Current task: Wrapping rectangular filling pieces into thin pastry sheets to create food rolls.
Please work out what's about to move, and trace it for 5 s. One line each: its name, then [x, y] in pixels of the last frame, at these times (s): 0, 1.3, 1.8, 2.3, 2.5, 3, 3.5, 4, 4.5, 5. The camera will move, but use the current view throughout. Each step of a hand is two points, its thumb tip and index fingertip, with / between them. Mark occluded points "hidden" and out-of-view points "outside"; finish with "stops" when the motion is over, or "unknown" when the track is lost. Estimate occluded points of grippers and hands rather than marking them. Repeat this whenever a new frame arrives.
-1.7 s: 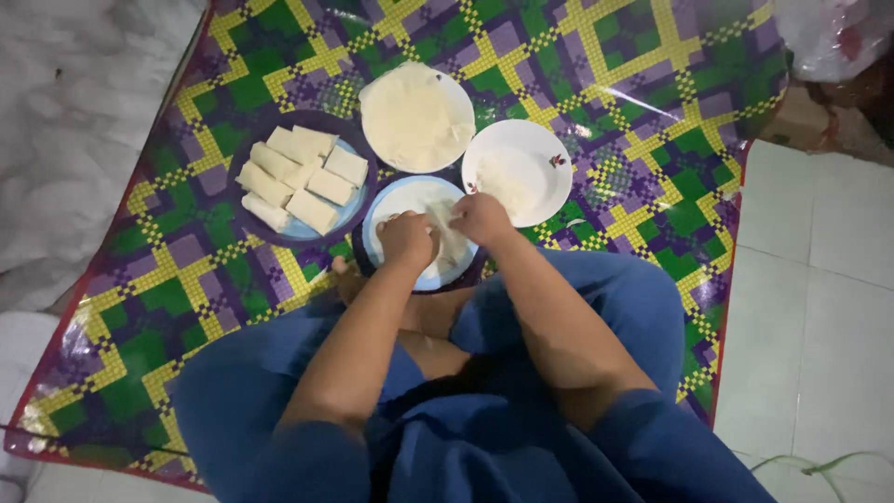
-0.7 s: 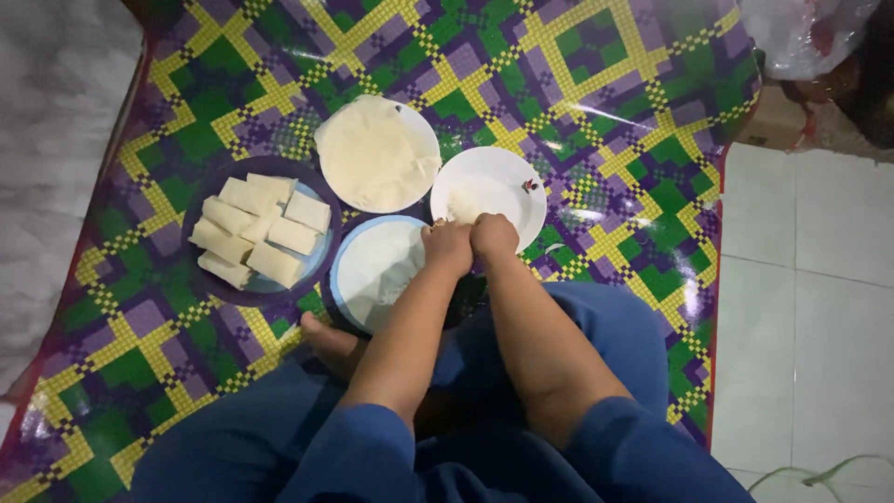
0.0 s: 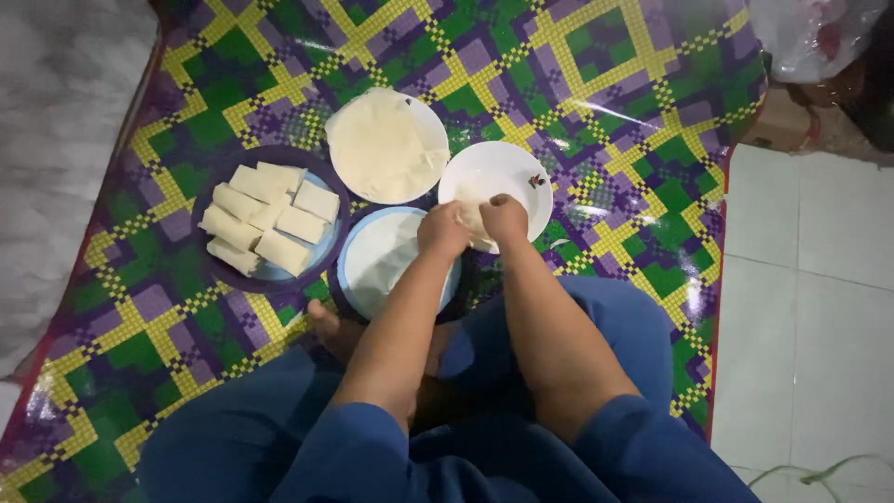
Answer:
clump of white shredded filling: [474, 221] [404, 267] [404, 272] [405, 281] [405, 276] [408, 281] [407, 281] [405, 282] [401, 280] [407, 285]
left hand: [461, 223]/[462, 206] [391, 277]/[395, 267] [388, 278]/[394, 270] [389, 282]/[397, 271] [385, 286]/[391, 274] [385, 283]/[392, 284] [384, 283]/[390, 282] [389, 294]/[384, 276] [383, 284]/[379, 276] [389, 281]/[397, 291]
right hand: [485, 205]/[490, 202] [421, 258]/[418, 251] [418, 263]/[416, 257] [419, 276]/[409, 272] [422, 261]/[412, 259] [424, 270]/[420, 270] [435, 270]/[439, 272] [429, 278]/[430, 270] [419, 278]/[414, 272] [420, 273]/[419, 270]

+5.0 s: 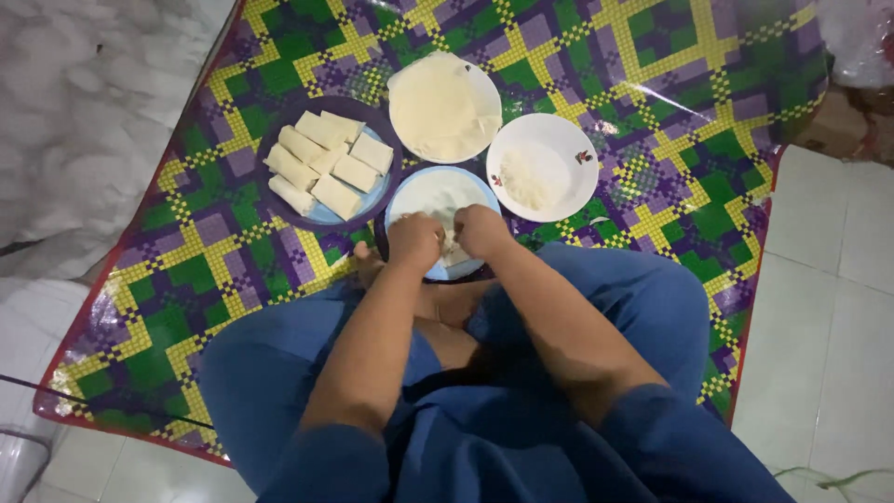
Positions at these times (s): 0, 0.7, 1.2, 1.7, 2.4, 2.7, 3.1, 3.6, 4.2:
left hand: [434, 231]/[440, 243] [439, 229]/[435, 236] [440, 233]/[437, 242] [438, 226]/[426, 239] [451, 209]/[443, 229] [485, 204]/[474, 207] [525, 182]/[518, 187] [514, 185]/[522, 185] [533, 170]/[539, 159]
right hand: [461, 232]/[459, 230] [460, 234]/[460, 236] [458, 236]/[460, 234] [457, 224]/[466, 234] [457, 232]/[456, 226] [492, 186]/[497, 188] [541, 190]/[539, 191] [539, 189]/[538, 192] [541, 158]/[545, 161]

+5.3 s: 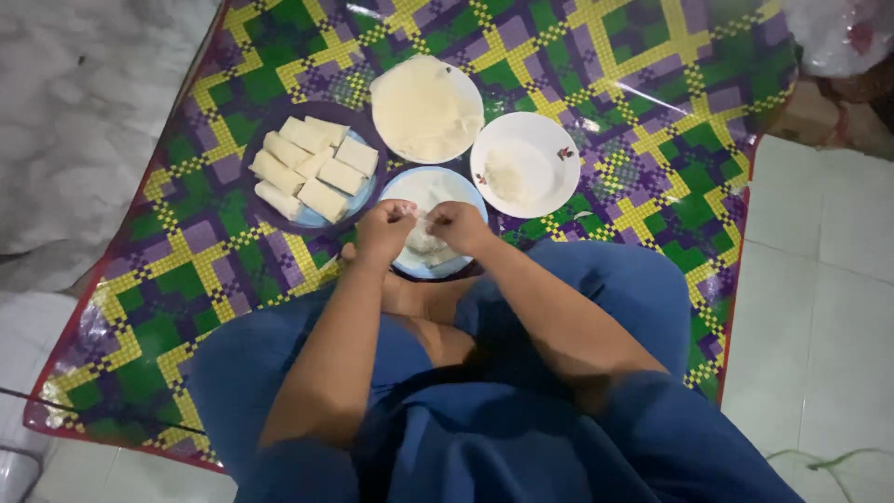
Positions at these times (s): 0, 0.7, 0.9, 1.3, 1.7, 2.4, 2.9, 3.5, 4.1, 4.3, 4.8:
left hand: [415, 218]/[413, 214] [420, 243]/[424, 229] [428, 239]/[425, 232] [423, 237]/[422, 227] [420, 244]/[429, 240] [403, 242]/[409, 232] [418, 248]/[427, 244] [414, 248]/[422, 248] [416, 233]/[417, 233] [422, 238]/[414, 243] [413, 236]/[410, 228]
right hand: [429, 226]/[426, 221] [437, 227]/[432, 221] [430, 228]/[426, 222] [450, 229]/[442, 226] [446, 237]/[437, 236] [454, 229]/[453, 229] [442, 244]/[440, 236] [443, 239]/[444, 239] [444, 242]/[455, 241] [442, 236]/[450, 237] [450, 238]/[453, 235]

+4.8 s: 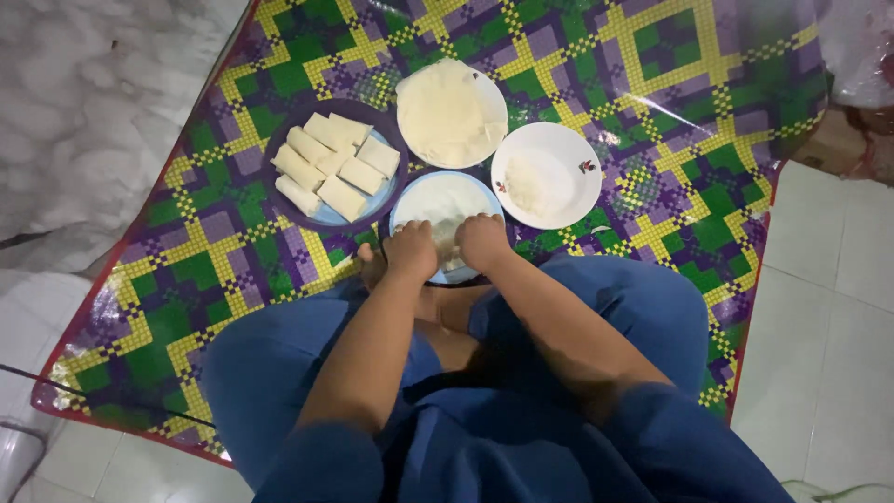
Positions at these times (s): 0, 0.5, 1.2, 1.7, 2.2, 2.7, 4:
clump of white shredded filling: [446, 249] [446, 251] [446, 254] [443, 251] [441, 247] [441, 247] [458, 233]
left hand: [430, 239]/[427, 231] [438, 240]/[435, 226] [440, 242]/[435, 240] [482, 219]/[475, 220] [518, 197]/[516, 205] [532, 193]/[537, 186] [460, 226]/[459, 225]
right hand: [466, 243]/[469, 241] [460, 243]/[464, 236] [450, 246]/[459, 245] [505, 200]/[503, 198] [542, 199]/[536, 198] [534, 187]/[540, 195] [462, 238]/[455, 229]

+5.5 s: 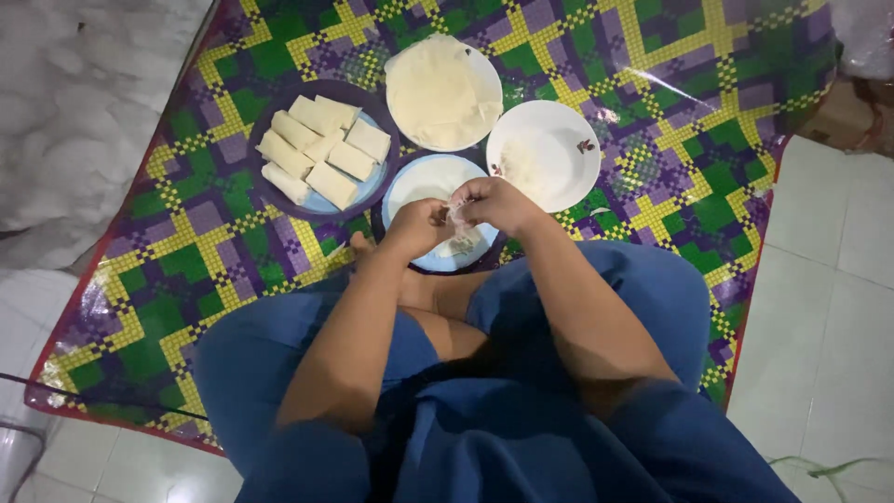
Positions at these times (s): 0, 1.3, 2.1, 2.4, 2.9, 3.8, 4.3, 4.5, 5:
clump of white shredded filling: [458, 224] [448, 229] [444, 228] [443, 229] [445, 228] [447, 222] [442, 223] stops
left hand: [466, 226]/[456, 217] [433, 235]/[427, 223] [425, 231]/[425, 227] [423, 230]/[425, 227] [432, 233]/[425, 226] [421, 224]/[423, 225] [421, 225]/[423, 223] [419, 224]/[419, 226] [413, 222]/[408, 218]
right hand: [458, 216]/[452, 204] [467, 230]/[468, 227] [456, 228]/[464, 231] [458, 234]/[463, 234] [464, 230]/[466, 233] [464, 209]/[456, 211] [455, 219]/[452, 209] [456, 244]/[458, 248] [451, 237]/[454, 242]

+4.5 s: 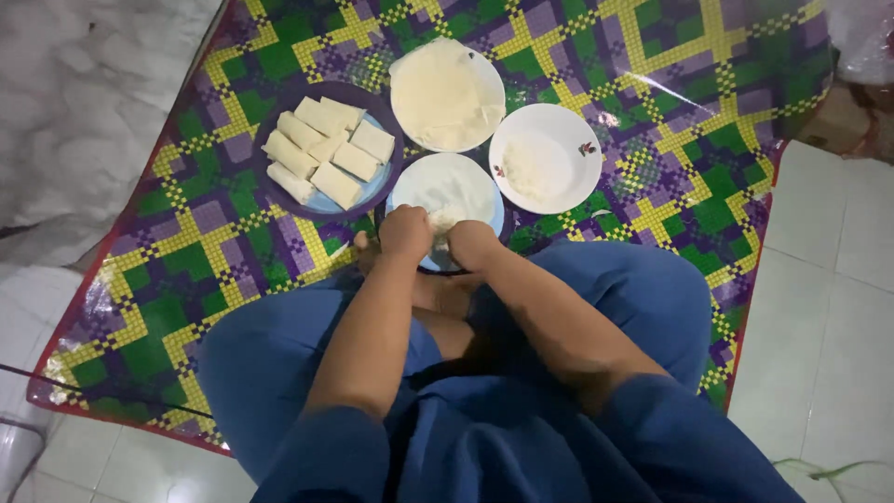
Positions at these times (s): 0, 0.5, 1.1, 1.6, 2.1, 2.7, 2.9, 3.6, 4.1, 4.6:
left hand: [422, 227]/[421, 229] [416, 225]/[411, 221] [421, 225]/[411, 219] [417, 228]/[414, 224] [431, 227]/[436, 223] [433, 234]/[442, 224] [438, 227]/[442, 224] [431, 231]/[434, 229] [430, 242]/[431, 221] [436, 228]/[440, 219]
right hand: [458, 247]/[460, 251] [453, 240]/[456, 245] [460, 243]/[461, 245] [467, 221]/[455, 222] [459, 226]/[454, 222] [462, 227]/[451, 216] [462, 228]/[456, 219] [460, 228]/[457, 227] [462, 230]/[460, 214] [455, 223]/[451, 213]

